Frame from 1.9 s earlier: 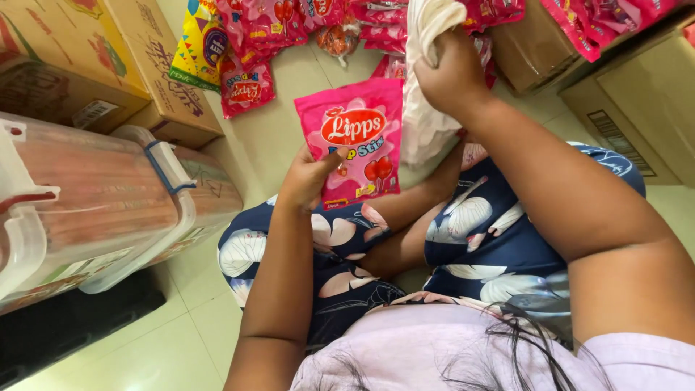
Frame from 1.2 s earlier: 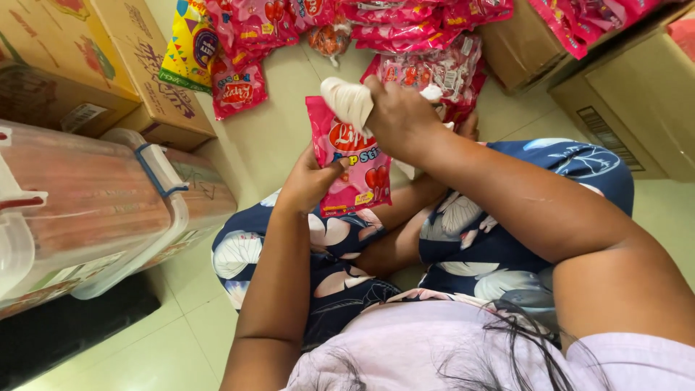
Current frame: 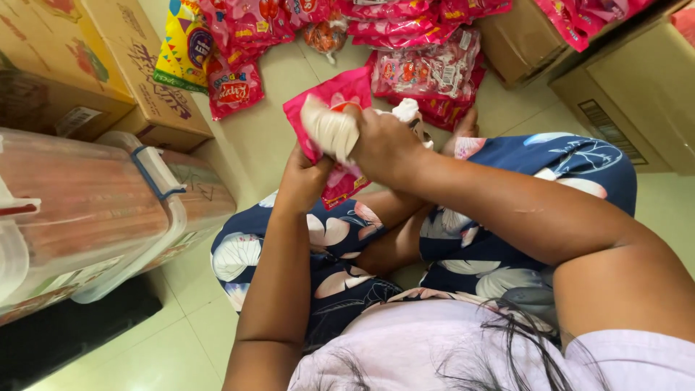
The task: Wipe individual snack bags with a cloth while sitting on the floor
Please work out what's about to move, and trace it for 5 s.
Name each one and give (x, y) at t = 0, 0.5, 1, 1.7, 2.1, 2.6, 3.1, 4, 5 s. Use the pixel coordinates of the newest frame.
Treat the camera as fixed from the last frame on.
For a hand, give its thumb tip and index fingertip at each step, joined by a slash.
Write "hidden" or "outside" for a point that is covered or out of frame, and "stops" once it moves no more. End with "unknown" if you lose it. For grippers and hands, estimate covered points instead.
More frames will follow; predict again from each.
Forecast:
pink Lipps lollipop bag: (333, 133) (332, 130) (315, 127) (323, 140) (313, 117) (309, 113) (312, 110) (308, 107) (283, 99)
white cloth: (347, 127) (384, 110) (363, 108) (361, 100) (379, 95) (359, 111) (350, 137) (349, 144) (362, 122)
left hand: (333, 160)/(325, 132) (329, 158)/(320, 135) (316, 149)/(306, 127) (318, 160)/(315, 143) (288, 132)/(307, 122) (280, 132)/(308, 108) (286, 133)/(314, 111) (275, 132)/(303, 109) (285, 128)/(296, 114)
right hand: (349, 141)/(348, 112) (376, 111)/(380, 80) (371, 117)/(368, 94) (377, 114)/(372, 99) (385, 100)/(384, 68) (368, 126)/(367, 108) (353, 156)/(359, 159) (353, 159)/(351, 152) (362, 138)/(353, 111)

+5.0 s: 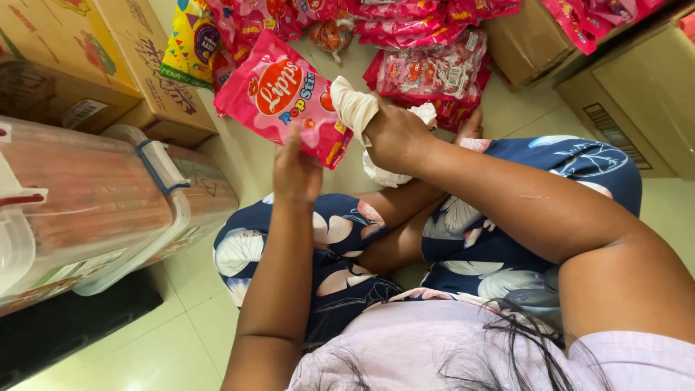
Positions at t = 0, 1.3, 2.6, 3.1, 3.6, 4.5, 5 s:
pink Lipps lollipop bag: (286, 98) (264, 106) (280, 105) (284, 105) (291, 106) (302, 105) (343, 121)
white cloth: (365, 122) (362, 163) (378, 129) (370, 146) (370, 143) (367, 153) (383, 135)
left hand: (287, 127)/(298, 112) (282, 137)/(287, 123) (292, 142)/(290, 125) (298, 144)/(293, 130) (305, 142)/(300, 126) (313, 135)/(307, 121) (347, 156)/(344, 138)
right hand: (364, 137)/(356, 110) (335, 173)/(338, 166) (361, 122)/(367, 113) (355, 145)/(356, 132) (361, 141)/(359, 123) (353, 171)/(364, 159) (373, 133)/(377, 113)

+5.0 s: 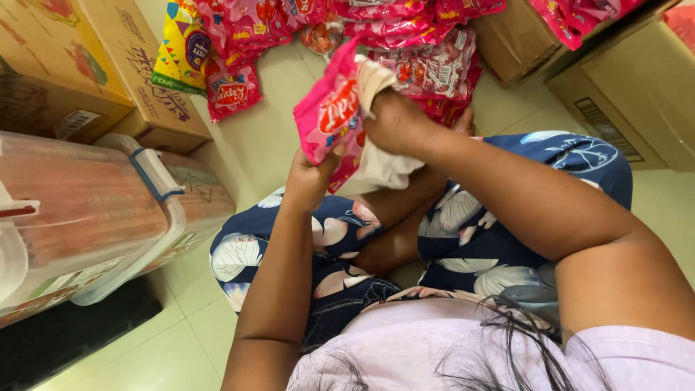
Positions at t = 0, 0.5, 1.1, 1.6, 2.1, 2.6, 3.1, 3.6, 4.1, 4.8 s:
pink Lipps lollipop bag: (335, 117) (294, 103) (306, 105) (266, 101) (293, 106) (321, 114) (337, 125) (328, 126) (311, 122) (331, 125)
white cloth: (376, 130) (357, 137) (368, 128) (343, 132) (386, 128) (382, 136) (385, 143) (404, 85) (334, 149) (349, 155)
left hand: (340, 152)/(336, 134) (306, 132)/(303, 120) (315, 134)/(314, 124) (279, 130)/(281, 122) (295, 140)/(292, 127) (315, 145)/(311, 129) (326, 151)/(322, 136) (310, 135)/(322, 144) (285, 124)/(303, 134) (302, 128)/(318, 141)
right hand: (365, 128)/(369, 108) (351, 156)/(349, 125) (357, 136)/(347, 93) (347, 155)/(355, 157) (382, 119)/(386, 115) (367, 130)/(372, 111) (367, 130)/(368, 116) (406, 55)/(410, 13) (334, 177)/(332, 165) (339, 161)/(333, 153)

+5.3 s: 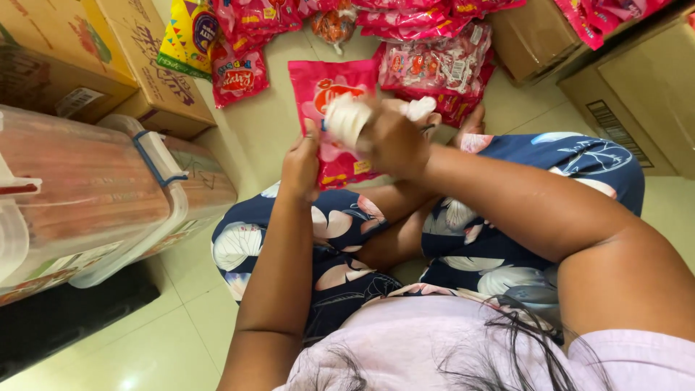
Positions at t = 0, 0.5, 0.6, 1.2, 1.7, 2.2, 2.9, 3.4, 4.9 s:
pink Lipps lollipop bag: (335, 122) (357, 140) (349, 136) (350, 123) (321, 110) (326, 111) (330, 106) (351, 100) (293, 109)
white cloth: (361, 119) (380, 104) (370, 107) (393, 115) (356, 137) (405, 107) (378, 124) (381, 168) (347, 141)
left hand: (306, 125)/(328, 135) (330, 148)/(337, 133) (319, 136)/(336, 129) (319, 133)/(347, 126) (304, 129)/(329, 123) (293, 128)/(322, 113) (292, 131)/(322, 97) (351, 132)/(336, 114) (304, 136)/(291, 120)
right hand: (348, 137)/(345, 118) (365, 108)/(369, 101) (359, 121)/(361, 107) (379, 96)/(376, 82) (352, 157)/(334, 133) (399, 64)/(392, 62) (352, 104)/(353, 99) (372, 86)/(361, 87) (347, 162)/(347, 146)

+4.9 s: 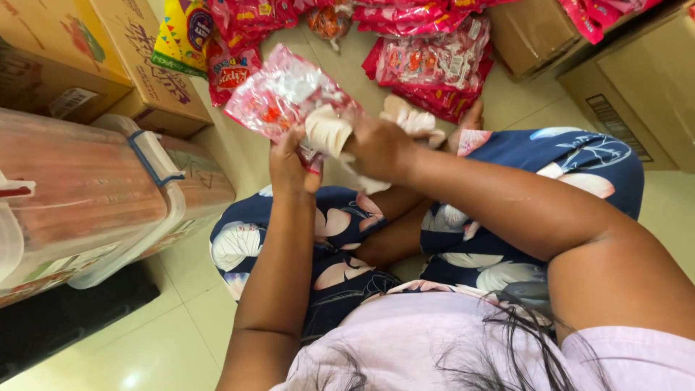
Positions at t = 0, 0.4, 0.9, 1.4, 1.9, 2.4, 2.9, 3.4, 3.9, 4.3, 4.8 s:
pink Lipps lollipop bag: (291, 103) (288, 108) (281, 111) (298, 87) (313, 99) (393, 172) (404, 152) (406, 137) outside outside hidden
white cloth: (345, 137) (361, 117) (359, 126) (392, 154) stops
left hand: (302, 131)/(289, 114) (300, 127)/(288, 114) (282, 121)/(280, 112) (317, 134)/(302, 113) (321, 131)/(301, 121) (343, 165)/(333, 162) (333, 184)/(346, 108) (392, 127)/(377, 104) (384, 125)/(394, 112) (459, 150)/(463, 146) (450, 157)/(454, 155)
right hand: (346, 157)/(346, 140) (353, 133)/(358, 122) (358, 135)/(362, 121) (349, 92)/(337, 98) (346, 131)/(343, 105) (460, 60)/(431, 33) (437, 154)/(430, 100) (455, 146)/(459, 72) outside unknown

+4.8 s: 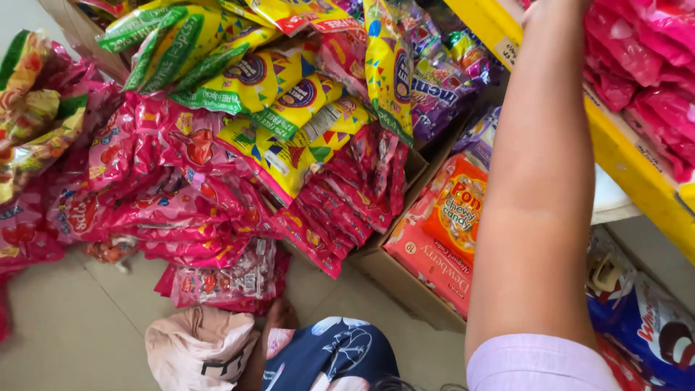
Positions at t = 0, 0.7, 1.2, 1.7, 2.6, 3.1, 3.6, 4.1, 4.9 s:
white cloth: (202, 350) (202, 350) (202, 350) (202, 350) (206, 316) (205, 314) (209, 315) (140, 335) (212, 299)
small pink Lipps candy bag: outside outside outside outside outside (27, 284) (25, 345) outside outside
left hand: (289, 314)/(292, 311) (291, 315)/(292, 312) outside outside outside (31, 291)/(24, 294) (39, 315)/(32, 317) outside outside/(70, 379)
right hand: outside outside outside (280, 208)/(277, 195) (188, 346)/(176, 319) (179, 355)/(167, 327) (197, 320)/(184, 296) (137, 383)/(125, 352) (189, 346)/(194, 291)

